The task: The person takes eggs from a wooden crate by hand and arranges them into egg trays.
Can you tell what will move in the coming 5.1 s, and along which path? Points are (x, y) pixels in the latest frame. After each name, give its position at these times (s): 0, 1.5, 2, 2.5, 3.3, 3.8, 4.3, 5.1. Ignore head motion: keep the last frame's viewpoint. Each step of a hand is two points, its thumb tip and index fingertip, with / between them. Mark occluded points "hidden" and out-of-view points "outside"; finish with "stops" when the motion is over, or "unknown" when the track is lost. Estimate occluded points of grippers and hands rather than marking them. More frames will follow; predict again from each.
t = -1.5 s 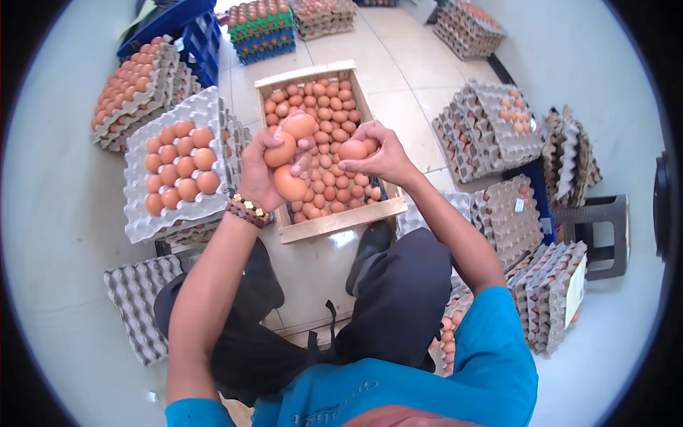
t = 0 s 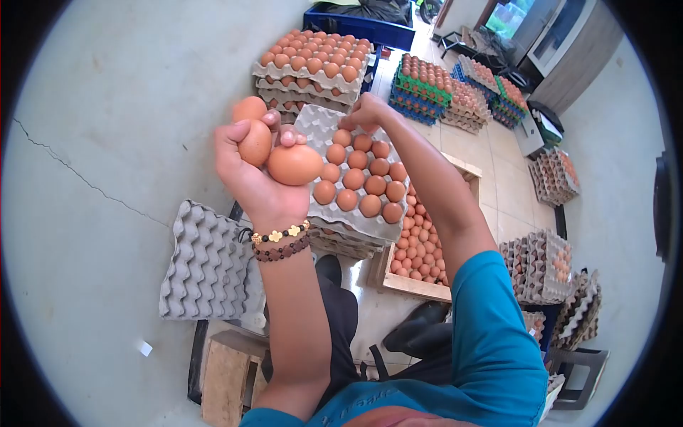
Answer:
brown egg: (249, 110) (275, 98) (289, 99) (296, 97) (293, 95) (301, 92) (305, 92) (322, 100)
brown egg: (253, 143) (274, 135) (285, 134) (291, 133) (286, 132) (294, 130) (299, 130) (317, 138)
brown egg: (295, 164) (312, 163) (320, 164) (325, 165) (320, 165) (328, 166) (331, 167) (346, 169)
brown egg: hidden (400, 117) (397, 114) hidden hidden hidden hidden (404, 177)
left hand: (241, 120)/(261, 110) (262, 111)/(285, 101) (278, 112)/(299, 104) (283, 109)/(304, 102) (279, 108)/(303, 94) (285, 108)/(312, 92) (289, 107)/(320, 92) (311, 116)/(328, 110)
right hand: (345, 122)/(358, 123) (407, 95)/(384, 102) (406, 102)/(391, 108) (359, 119)/(359, 119) (347, 112)/(349, 111) (343, 122)/(343, 117) (345, 117)/(349, 115) (358, 183)/(375, 165)

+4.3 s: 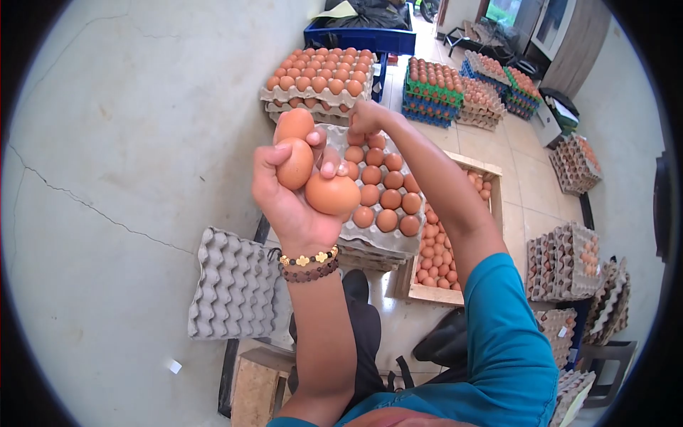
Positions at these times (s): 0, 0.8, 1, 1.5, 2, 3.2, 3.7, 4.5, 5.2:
brown egg: (295, 125) (311, 130) (321, 132) (336, 134) (328, 135) (538, 282) (543, 311) (565, 337) outside
brown egg: (293, 163) (312, 168) (323, 170) (339, 168) (331, 169) (517, 291) (525, 312) (520, 303) (506, 286)
brown egg: (332, 193) (347, 194) (354, 197) (381, 195) (403, 138) (419, 158) (419, 158) (419, 158) hidden
brown egg: hidden (405, 196) (409, 199) (410, 222) hidden (552, 306) (552, 334) (555, 364) outside
left hand: (279, 144)/(311, 122) (301, 149)/(321, 139) (316, 153)/(333, 136) (339, 149)/(344, 134) (329, 150)/(332, 133) (520, 307)/(545, 274) (556, 296)/(556, 293) (539, 285)/(540, 286) (518, 279)/(517, 277)
right hand: (354, 134)/(358, 131) (357, 208)/(375, 186) (366, 212)/(372, 183) (407, 194)/(378, 183) (402, 147)/(408, 130) (543, 288)/(528, 289) (543, 323)/(538, 307) (571, 344)/(571, 323) outside

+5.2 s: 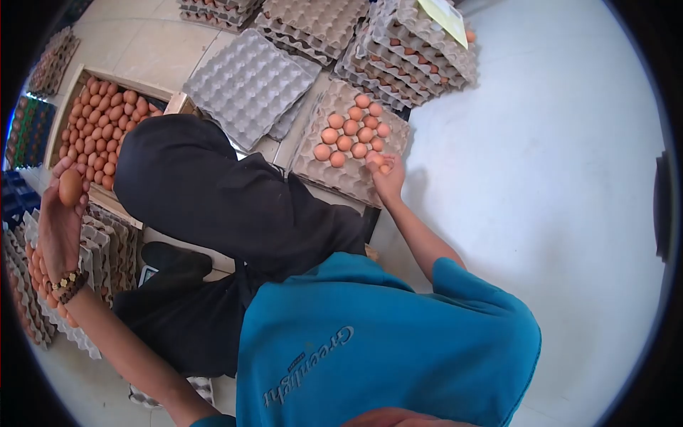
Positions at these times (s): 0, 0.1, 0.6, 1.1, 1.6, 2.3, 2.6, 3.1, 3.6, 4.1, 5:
brown egg: (375, 160) (366, 161) (367, 168) (367, 174) (367, 174) (367, 174) (367, 174) hidden hidden hidden hidden
brown egg: (70, 187) (72, 187) (75, 189) (107, 172) (315, 157) (379, 181) (378, 177) (377, 172) hidden hidden hidden
left hand: (57, 181)/(71, 157) (59, 179)/(73, 157) (60, 178)/(78, 157) (114, 188)/(98, 142) (239, 217)/(202, 143) (128, 178)/(101, 130) (129, 180)/(106, 132) (118, 177)/(98, 136) unknown
right hand: (370, 162)/(381, 157) (361, 161)/(374, 155) (371, 172)/(373, 166) (377, 130)/(373, 133) (321, 142)/(309, 135) (376, 182)/(384, 176) (363, 182)/(374, 169) (372, 179)/(375, 167) (360, 141)/(366, 143) (118, 116)/(119, 112) (108, 189)/(98, 184)

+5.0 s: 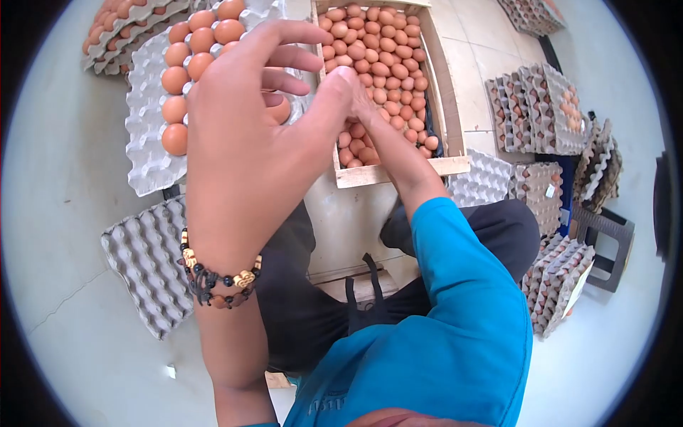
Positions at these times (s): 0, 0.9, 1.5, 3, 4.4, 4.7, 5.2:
brown egg: hidden (382, 79) (300, 19) (458, 51) outside outside outside
brown egg: hidden (390, 109) (455, 105) (504, 115) (569, 83) (590, 112) (494, 293)
left hand: (337, 75)/(322, 43) (365, 100)/(371, 52) (341, 69)/outside (507, 87)/(481, 40) outside outside (349, 192)/(361, 167)
right hand: (337, 106)/(333, 87) (378, 80)/(357, 83) (448, 76)/(420, 69) (533, 51)/(493, 64) (590, 76)/(575, 61) (607, 107)/(592, 80) (490, 289)/(493, 281)

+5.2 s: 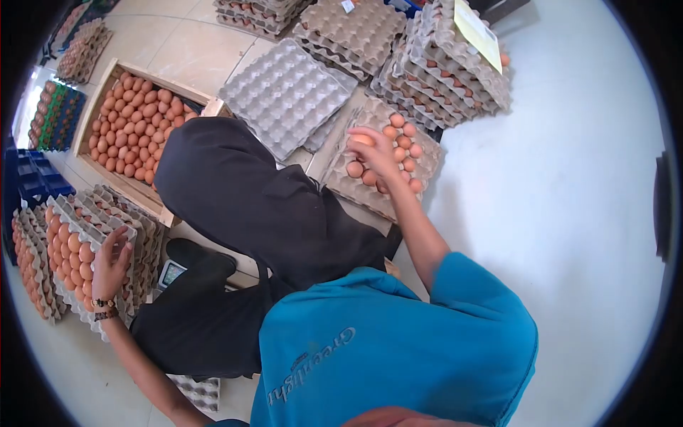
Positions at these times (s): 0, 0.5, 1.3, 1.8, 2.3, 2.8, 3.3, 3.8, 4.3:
brown egg: (362, 141) (379, 123) hidden hidden hidden hidden hidden hidden hidden
brown egg: hidden hidden hidden hidden hidden hidden (126, 118) (145, 111) (64, 155)
left hand: (127, 247)/(123, 227) (131, 236)/(125, 215) (170, 234)/(170, 230) (156, 243)/(152, 225) (153, 231)/(151, 214) (155, 229)/(152, 210) (159, 234)/(153, 213) (160, 233)/(154, 217) (73, 221)/(53, 206)
right hand: (350, 144)/(347, 133) (376, 128)/(378, 116) (150, 132)/(148, 125) (126, 132)/(122, 107) (128, 132)/(124, 112) (129, 132)/(126, 116) (124, 125)/(127, 111) (132, 107)/(135, 110) (72, 152)/(75, 180)

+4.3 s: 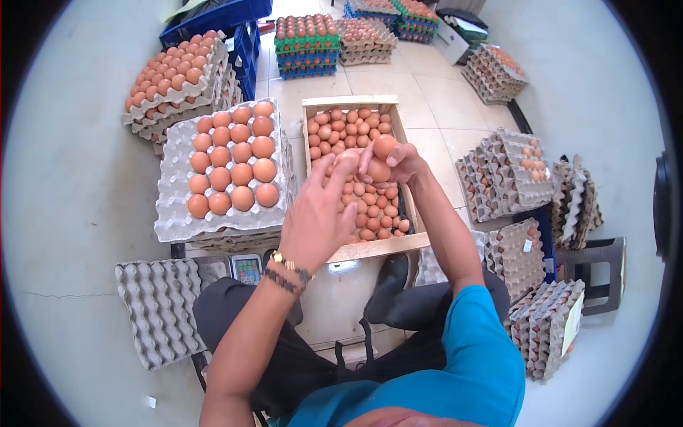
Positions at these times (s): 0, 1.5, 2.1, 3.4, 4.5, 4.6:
brown egg: (348, 162) (174, 177) (178, 209) hidden hidden hidden
brown egg: (385, 147) (430, 176) (433, 191) (496, 337) (486, 355) (486, 355)
brown egg: (378, 170) hidden hidden (488, 354) (494, 366) (492, 366)
left hand: (348, 201)/(351, 162) (184, 187)/(166, 169) (169, 202)/(166, 191) (334, 201)/(342, 181) (348, 213)/(351, 191) (351, 216)/(354, 194)
right hand: (396, 160)/(363, 170) (436, 164)/(421, 154) (444, 163)/(418, 158) (505, 342)/(490, 331) (495, 364)/(499, 366) (493, 362)/(496, 364)

